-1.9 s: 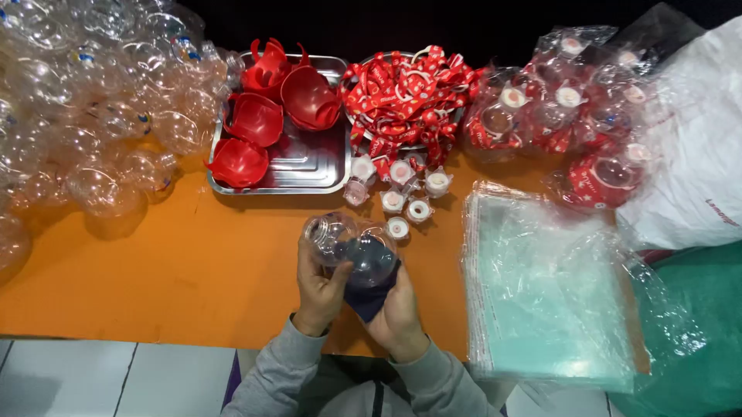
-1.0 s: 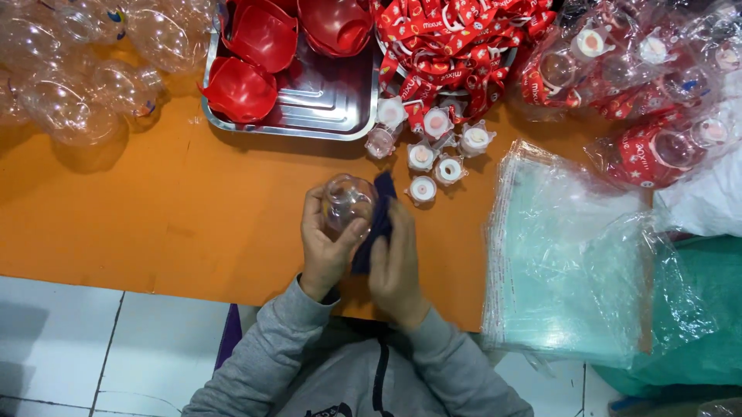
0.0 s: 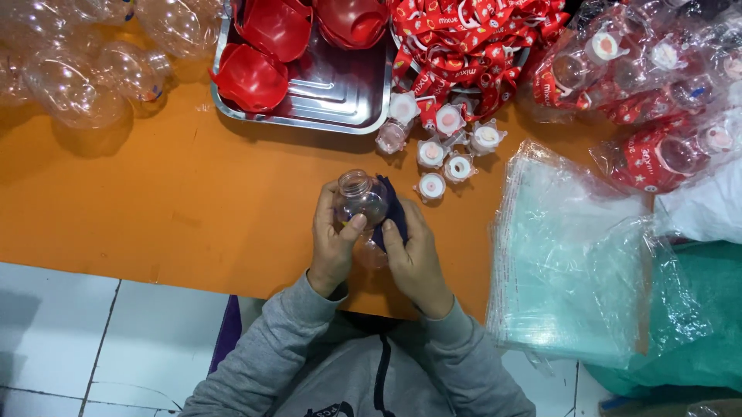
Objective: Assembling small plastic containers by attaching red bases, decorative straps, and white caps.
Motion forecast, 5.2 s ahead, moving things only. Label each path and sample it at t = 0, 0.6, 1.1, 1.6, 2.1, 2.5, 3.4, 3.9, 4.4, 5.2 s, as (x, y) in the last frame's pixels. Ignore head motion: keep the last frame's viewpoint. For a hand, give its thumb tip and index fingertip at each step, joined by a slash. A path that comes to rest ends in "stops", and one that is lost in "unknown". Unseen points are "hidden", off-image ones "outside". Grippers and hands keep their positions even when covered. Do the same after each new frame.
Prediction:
clear snowman-shaped plastic bottle: (364, 213) (366, 220) (349, 200) (357, 204) (357, 207) (356, 205) (361, 212) (353, 201) (355, 221) (357, 214)
dark navy cloth: (391, 211) (398, 212) (378, 229) (389, 228) (391, 218) (397, 219) (385, 225) (382, 217) (392, 221) (401, 205)
left hand: (362, 213)/(357, 180) (367, 222)/(357, 182) (345, 208)/(339, 176) (363, 212)/(348, 183) (359, 213)/(342, 182) (359, 210)/(344, 181) (371, 219)/(350, 182) (353, 206)/(345, 179) (332, 218)/(336, 181) (331, 210)/(343, 186)
right hand: (386, 220)/(378, 209) (384, 223)/(379, 216) (349, 274)/(356, 231) (384, 223)/(389, 215) (370, 244)/(383, 214) (403, 241)/(419, 206) (382, 244)/(382, 238) (363, 244)/(363, 237) (396, 228)/(390, 201) (421, 222)/(413, 190)

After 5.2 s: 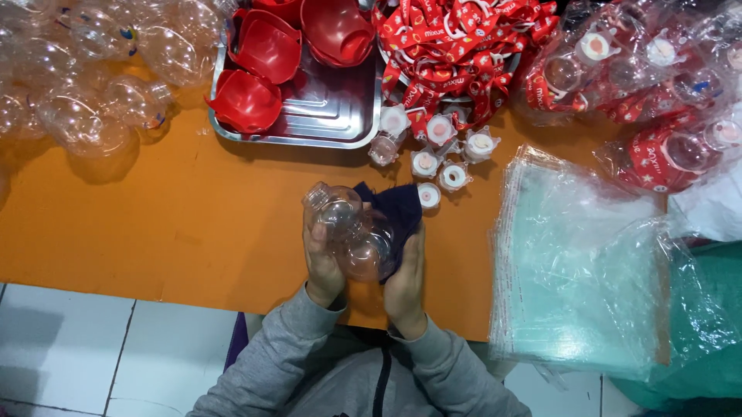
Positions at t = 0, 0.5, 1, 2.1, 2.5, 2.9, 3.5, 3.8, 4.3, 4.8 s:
clear snowman-shaped plastic bottle: (351, 231) (362, 232) (356, 216) (368, 234) (368, 230) (372, 237) (371, 230) (378, 246) (379, 246) (362, 227)
dark navy cloth: (395, 220) (394, 230) (381, 239) (391, 240) (393, 255) (399, 241) (391, 258) (403, 247) (406, 261) (388, 231)
left hand: (325, 228)/(338, 204) (354, 239)/(345, 197) (348, 219)/(348, 188) (361, 231)/(366, 201) (362, 230)/(371, 201) (362, 227)/(371, 202) (361, 227)/(372, 205) (363, 241)/(374, 201) (342, 232)/(382, 210) (377, 241)/(342, 201)
right hand: (415, 237)/(407, 205) (406, 243)/(395, 216) (353, 271)/(359, 253) (397, 263)/(386, 244) (380, 284)/(383, 256) (399, 256)/(394, 232) (389, 293)/(380, 256) (406, 258)/(405, 231) (410, 231)/(393, 238) (375, 255)/(391, 220)

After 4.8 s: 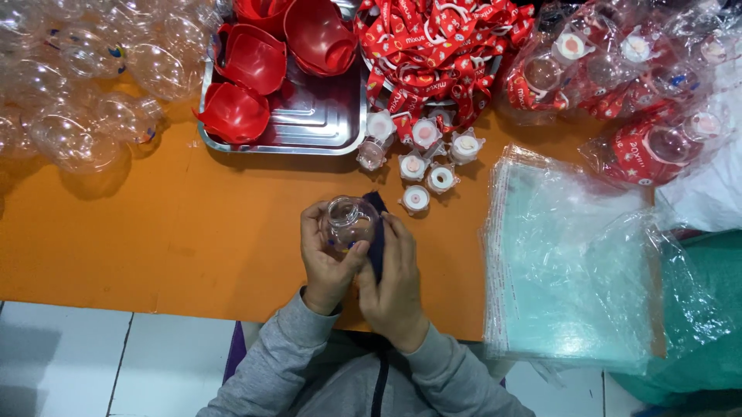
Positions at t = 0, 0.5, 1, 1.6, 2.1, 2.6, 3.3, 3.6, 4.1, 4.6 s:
clear snowman-shaped plastic bottle: (350, 229) (368, 228) (347, 217) (347, 220) (336, 219) (321, 222) (311, 192) (320, 154) (323, 153) (339, 201)
dark navy cloth: (374, 232) (395, 217) (372, 239) (370, 252) (362, 247) (348, 238) (352, 225) (367, 144) (345, 172) (360, 186)
left hand: (365, 242)/(329, 204) (369, 240)/(346, 194) (354, 228)/(339, 204) (343, 233)/(336, 206) (344, 222)/(338, 209) (325, 224)/(331, 208) (289, 185)/(334, 164) (289, 177)/(305, 126) (320, 168)/(324, 132) (325, 206)/(352, 169)
right hand: (362, 256)/(377, 221) (404, 234)/(401, 199) (372, 266)/(380, 226) (361, 281)/(372, 240) (355, 268)/(368, 228) (341, 243)/(351, 215) (334, 247)/(365, 199) (382, 160)/(383, 133) (338, 197)/(352, 152) (330, 205)/(366, 149)

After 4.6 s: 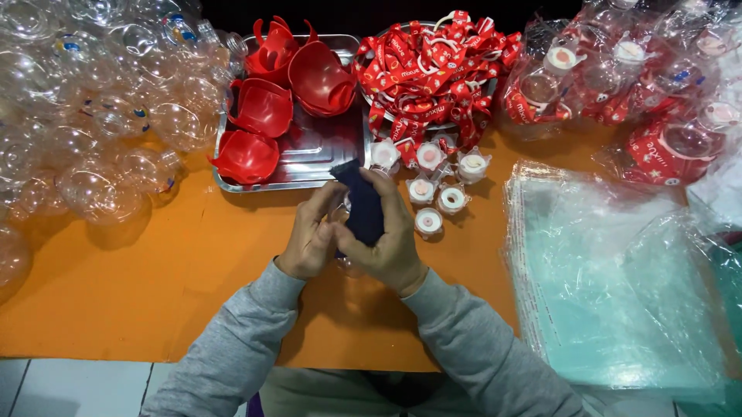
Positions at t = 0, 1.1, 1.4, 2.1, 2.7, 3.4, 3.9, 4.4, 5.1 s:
clear snowman-shaped plastic bottle: (343, 226) (362, 232) (364, 233) (370, 209) (366, 213) (372, 213) (362, 190) (342, 174) (337, 163)
dark navy cloth: (362, 206) (401, 177) (402, 176) (409, 175) (397, 188) (401, 185) (391, 189) (365, 211) (342, 209)
left hand: (328, 229)/(354, 194) (330, 216)/(363, 214) (320, 225)/(351, 218) (379, 258)/(358, 178) (376, 261)/(363, 185) (389, 255)/(359, 182) (354, 228)/(348, 181) (357, 213)/(324, 172) (321, 206)/(317, 172)
right hand: (333, 229)/(364, 169) (398, 194)/(389, 187) (390, 198)/(386, 194) (423, 173)/(419, 157) (426, 166)/(394, 179) (426, 160)/(404, 174) (387, 183)/(397, 156) (363, 211)/(367, 176) (352, 219)/(355, 177)

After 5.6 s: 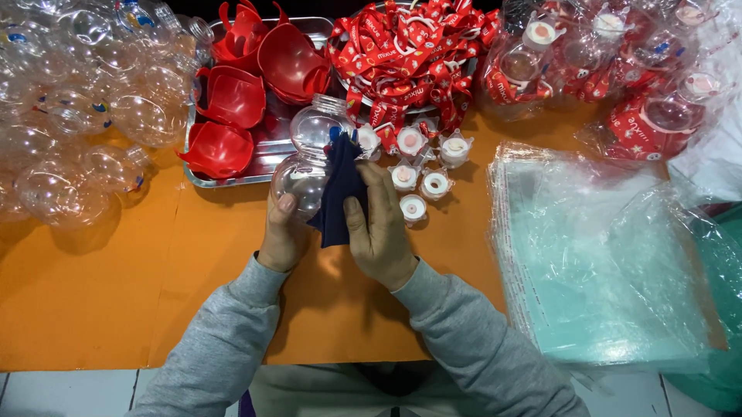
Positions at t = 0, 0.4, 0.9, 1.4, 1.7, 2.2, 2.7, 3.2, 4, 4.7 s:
clear snowman-shaped plastic bottle: (311, 162) (313, 161) (320, 162) (335, 167) (324, 155) (342, 173) (339, 187) (351, 181) (341, 203) (355, 221)
dark navy cloth: (340, 191) (341, 187) (345, 190) (363, 188) (341, 186) (363, 205) (348, 228) (356, 222) (381, 190) (373, 171)
left hand: (295, 194)/(308, 159) (297, 187)/(306, 152) (302, 182)/(311, 159) (346, 209)/(303, 152) (325, 194)/(303, 153) (302, 194)/(322, 162) (306, 202)/(298, 183) (319, 189)/(331, 166) (300, 211)/(335, 176) (373, 280)/(340, 162)
right hand: (357, 200)/(353, 165) (357, 195)/(353, 158) (359, 188)/(356, 156) (359, 188)/(358, 180) (330, 207)/(342, 169) (344, 198)/(349, 172) (315, 229)/(327, 190) (327, 208)/(342, 171) (367, 163)/(353, 184) (374, 158)/(369, 177)

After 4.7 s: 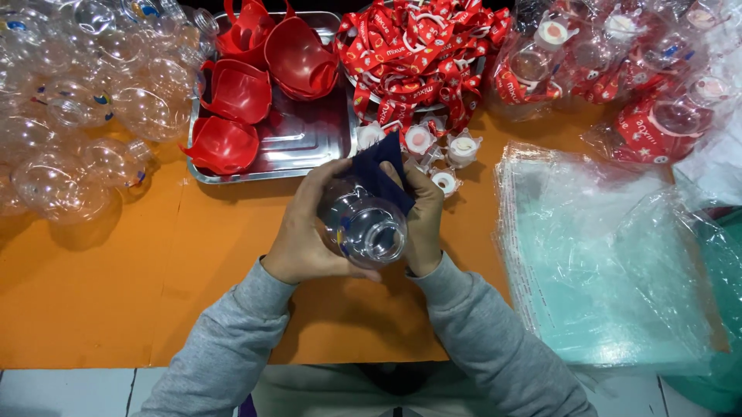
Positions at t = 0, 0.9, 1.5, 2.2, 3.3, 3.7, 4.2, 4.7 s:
clear snowman-shaped plastic bottle: (362, 222) (295, 186) (298, 196) (314, 197) (322, 200) (347, 254) (368, 231) (350, 208)
dark navy cloth: (380, 171) (325, 209) (350, 182) (371, 177) (346, 188) (343, 197) (376, 185) (418, 176)
left hand: (379, 282)/(347, 162) (324, 207)/(318, 182) (314, 213)/(292, 164) (323, 210)/(314, 162) (360, 230)/(345, 189) (358, 248)/(358, 234) (384, 263)/(369, 221) (358, 238)/(359, 183)
right hand: (381, 159)/(376, 178) (325, 240)/(339, 187) (378, 199)/(357, 167) (390, 204)/(392, 173) (367, 216)/(363, 167) (345, 225)/(343, 176) (408, 179)/(394, 183) (464, 152)/(438, 175)

